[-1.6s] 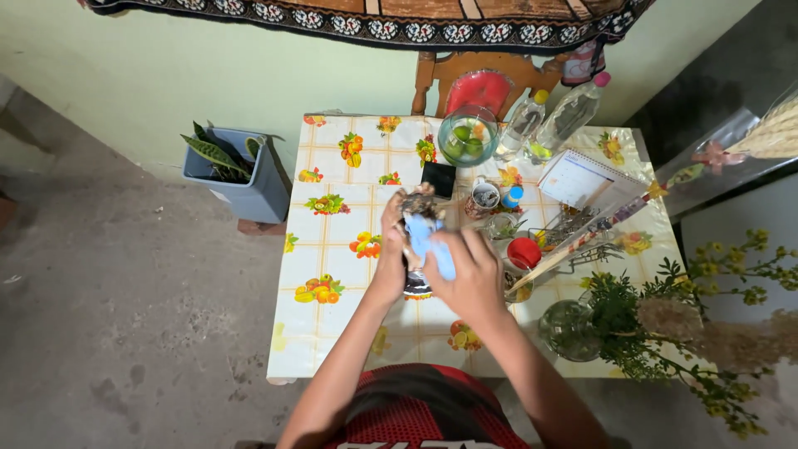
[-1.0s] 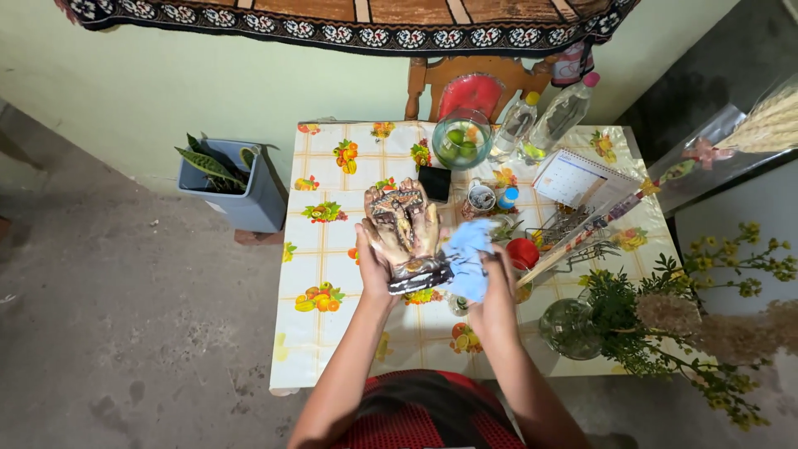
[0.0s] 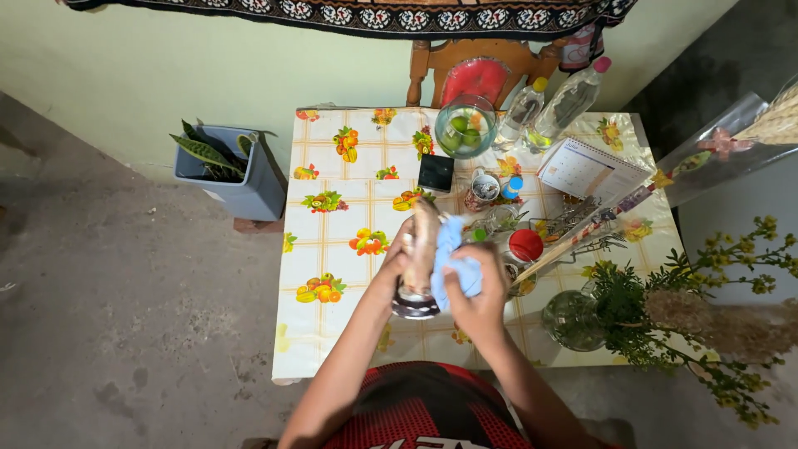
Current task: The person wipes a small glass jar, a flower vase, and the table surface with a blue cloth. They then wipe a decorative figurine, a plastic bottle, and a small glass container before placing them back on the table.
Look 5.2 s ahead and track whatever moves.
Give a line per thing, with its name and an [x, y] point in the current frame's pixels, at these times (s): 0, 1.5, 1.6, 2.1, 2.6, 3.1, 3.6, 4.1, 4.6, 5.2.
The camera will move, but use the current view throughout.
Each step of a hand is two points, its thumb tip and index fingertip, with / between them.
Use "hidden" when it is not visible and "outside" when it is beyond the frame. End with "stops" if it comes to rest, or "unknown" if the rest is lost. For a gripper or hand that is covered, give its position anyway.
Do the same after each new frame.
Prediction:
light blue cloth: [454, 262] [430, 228] [417, 241] [412, 222] [482, 252] [418, 260] [445, 240] [436, 296] [489, 247] [468, 264]
figurine of hands holding a crucifix: [418, 262] [408, 252] [406, 251] [403, 248] [381, 219] [382, 212] [371, 208] [422, 223] [394, 213] [423, 234]
left hand: [403, 254]/[420, 216] [369, 231]/[417, 211] [366, 231]/[421, 212] [367, 230]/[420, 212] [336, 218]/[382, 178] [329, 210]/[387, 179] [321, 204]/[372, 164] [377, 223]/[401, 188] [381, 210]/[383, 197] [386, 218]/[416, 200]
right hand: [447, 268]/[456, 256] [420, 245]/[423, 230] [415, 261]/[414, 246] [408, 240]/[413, 225] [477, 256]/[493, 242] [418, 261]/[434, 242] [440, 240]/[448, 226] [443, 275]/[434, 233] [464, 256]/[484, 231] [462, 242]/[452, 230]

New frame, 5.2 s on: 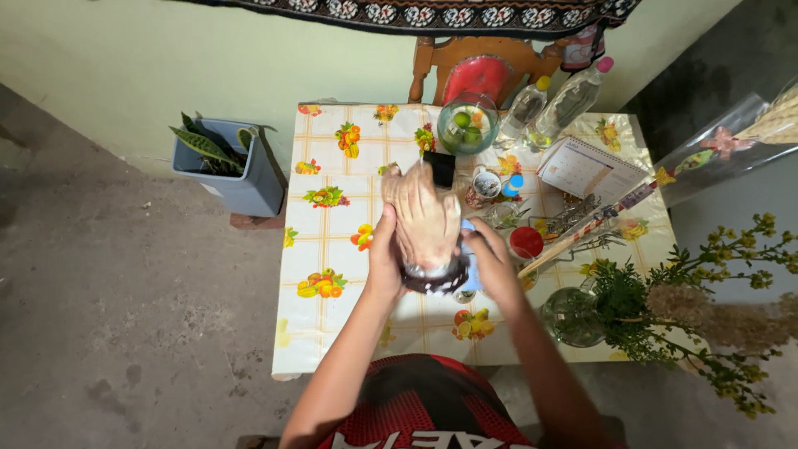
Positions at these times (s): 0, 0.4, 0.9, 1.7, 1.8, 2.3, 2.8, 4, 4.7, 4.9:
light blue cloth: [470, 259] [465, 255] [434, 272] [458, 334] [440, 344] [422, 344] [429, 300] [429, 309] [429, 310] [430, 320]
figurine of hands holding a crucifix: [426, 228] [416, 223] [401, 242] [383, 239] [396, 256] [411, 268] [423, 211] [449, 157] stops
left hand: [392, 209]/[421, 193] [407, 213]/[400, 181] [387, 251]/[409, 181] [354, 251]/[418, 200] [367, 269]/[420, 211] [391, 273]/[407, 240] [422, 218]/[424, 197] [446, 168]/[446, 144] [467, 253]/[477, 222] [481, 244]/[482, 213]
right hand: [465, 237]/[455, 226] [475, 249]/[470, 235] [432, 262]/[444, 241] [455, 303]/[448, 300] [444, 304]/[428, 295] [415, 306]/[409, 285] [428, 274]/[440, 251] [421, 301]/[426, 300] [421, 303]/[424, 299] [422, 314]/[425, 308]

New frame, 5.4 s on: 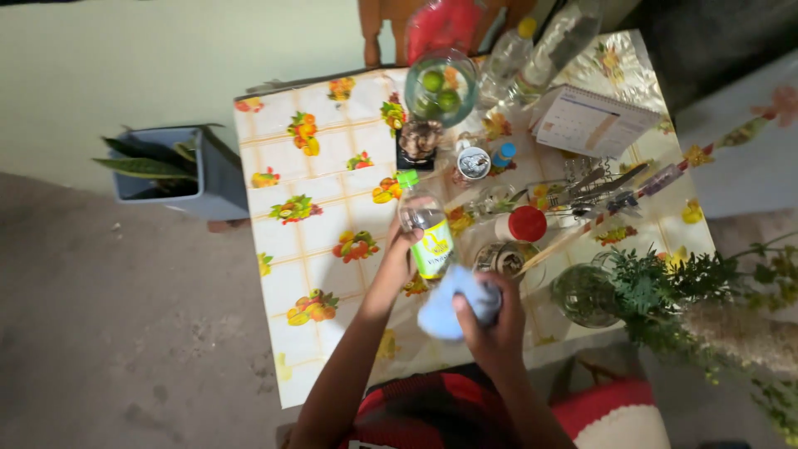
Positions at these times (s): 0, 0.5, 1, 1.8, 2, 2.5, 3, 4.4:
light blue cloth: [454, 303] [404, 330] [382, 357] [377, 378] [378, 373] [334, 415] [380, 377] [491, 407]
plastic bottle with green cap: [424, 227] [387, 258] [354, 287] [332, 288] [344, 285] [280, 275] [315, 294] [447, 339]
left hand: [421, 231]/[427, 201] [355, 256]/[392, 225] [302, 286]/[366, 251] [267, 299]/[357, 254] [309, 338]/[340, 244] [227, 333]/[283, 238] [280, 357]/[287, 249] [408, 357]/[430, 289]
right hand: [448, 312]/[468, 279] [393, 339]/[409, 328] [368, 367]/[390, 366] [377, 371]/[391, 360] [371, 372]/[388, 365] [335, 406]/[343, 403] [388, 369]/[395, 359] [492, 397]/[508, 385]

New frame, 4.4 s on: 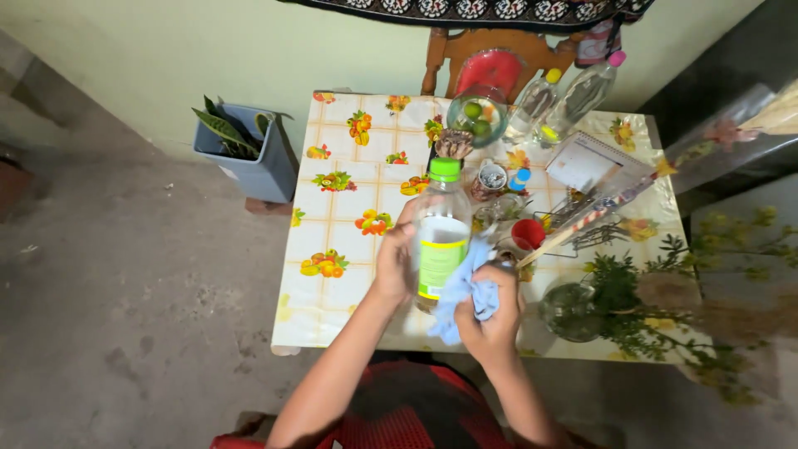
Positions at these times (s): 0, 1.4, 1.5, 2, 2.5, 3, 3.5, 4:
light blue cloth: [465, 293] [438, 238] [432, 220] [431, 220] [418, 236] [390, 324] [405, 323] [451, 294]
plastic bottle with green cap: [441, 237] [420, 170] [409, 156] [378, 171] [366, 204] [354, 196] [427, 178] [466, 169]
left hand: [411, 229]/[436, 198] [397, 175]/[411, 143] [392, 171]/[400, 134] [380, 193]/[384, 150] [374, 222]/[371, 183] [372, 224]/[351, 187] [434, 197]/[423, 162] [463, 190]/[464, 159]
right hand: [468, 290]/[481, 273] [442, 229]/[456, 215] [433, 222]/[446, 211] [436, 222]/[445, 206] [430, 230]/[434, 218] [392, 297]/[390, 299] [409, 299]/[407, 299] [451, 279]/[451, 275]

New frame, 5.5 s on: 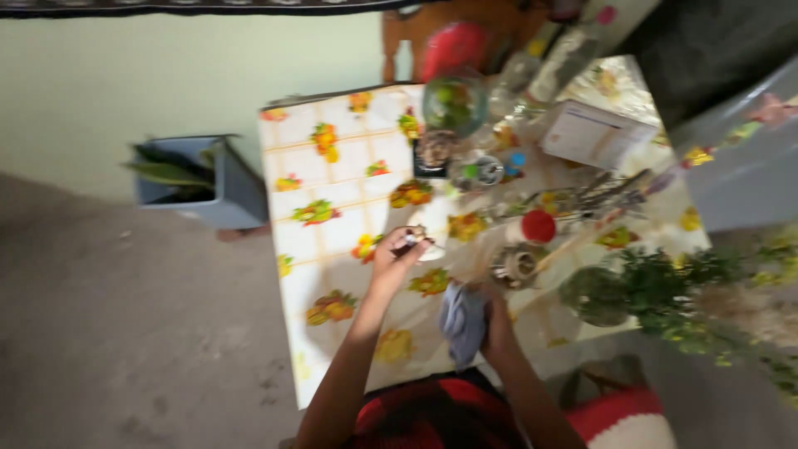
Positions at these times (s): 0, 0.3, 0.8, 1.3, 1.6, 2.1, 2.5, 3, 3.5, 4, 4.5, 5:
light blue cloth: [463, 322] [403, 301] [432, 313] [397, 339] [425, 348] [445, 340] [424, 365] [450, 369] [434, 368] [431, 368] [437, 378] [437, 382]
small ornament with white base: [419, 241] [377, 262] [358, 289] [349, 319] [352, 333] [387, 342] [387, 344] [386, 360] [386, 381] [394, 362] [408, 345] [380, 329]
left hand: [422, 244]/[421, 237] [397, 264]/[388, 267] [366, 289]/[361, 280] [365, 316]/[352, 309] [356, 327]/[346, 313] [388, 336]/[383, 324] [397, 339]/[382, 309] [389, 395]/[388, 381] [387, 372]/[383, 367] [409, 349]/[378, 310] [406, 341]/[393, 297] [389, 326]/[366, 308]
right hand: [486, 292]/[467, 290] [432, 290]/[421, 265] [436, 318]/[458, 298] [391, 335]/[401, 314] [424, 333]/[439, 315] [461, 315]/[462, 301] [447, 340]/[445, 310] [432, 371]/[443, 361] [425, 354]/[435, 337] [448, 328]/[431, 306] [459, 313]/[429, 302] [436, 368]/[430, 334]

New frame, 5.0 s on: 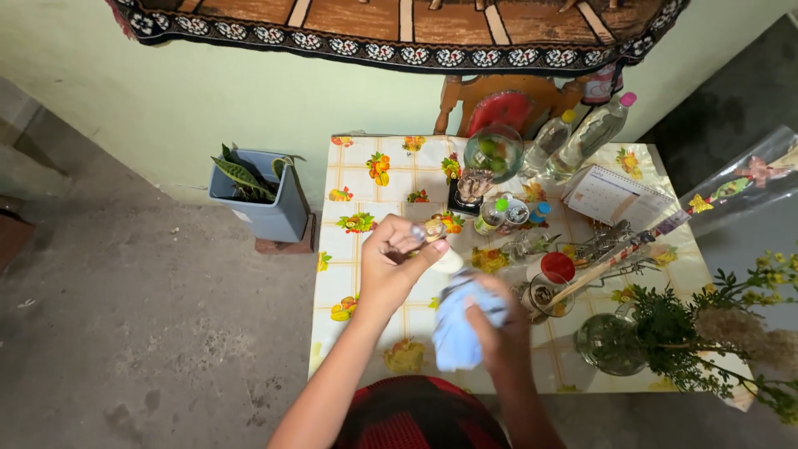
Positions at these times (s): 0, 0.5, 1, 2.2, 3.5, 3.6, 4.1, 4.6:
light blue cloth: [465, 323] [485, 250] [484, 252] [478, 269] [471, 304] [468, 304] [499, 320] [457, 385]
small ornament with white base: [436, 244] [439, 235] [429, 234] [448, 240] [456, 254] [454, 255] [384, 266] [405, 278]
left hand: [441, 249]/[426, 235] [437, 246]/[432, 241] [420, 239]/[414, 236] [440, 269]/[444, 246] [447, 283]/[454, 264] [445, 279]/[451, 266] [394, 269]/[387, 257] [416, 281]/[413, 268]
right hand: [466, 310]/[465, 285] [471, 247]/[482, 235] [470, 247]/[482, 236] [469, 257]/[488, 241] [469, 280]/[471, 277] [463, 280]/[465, 281] [508, 291]/[507, 289] [459, 357]/[463, 360]

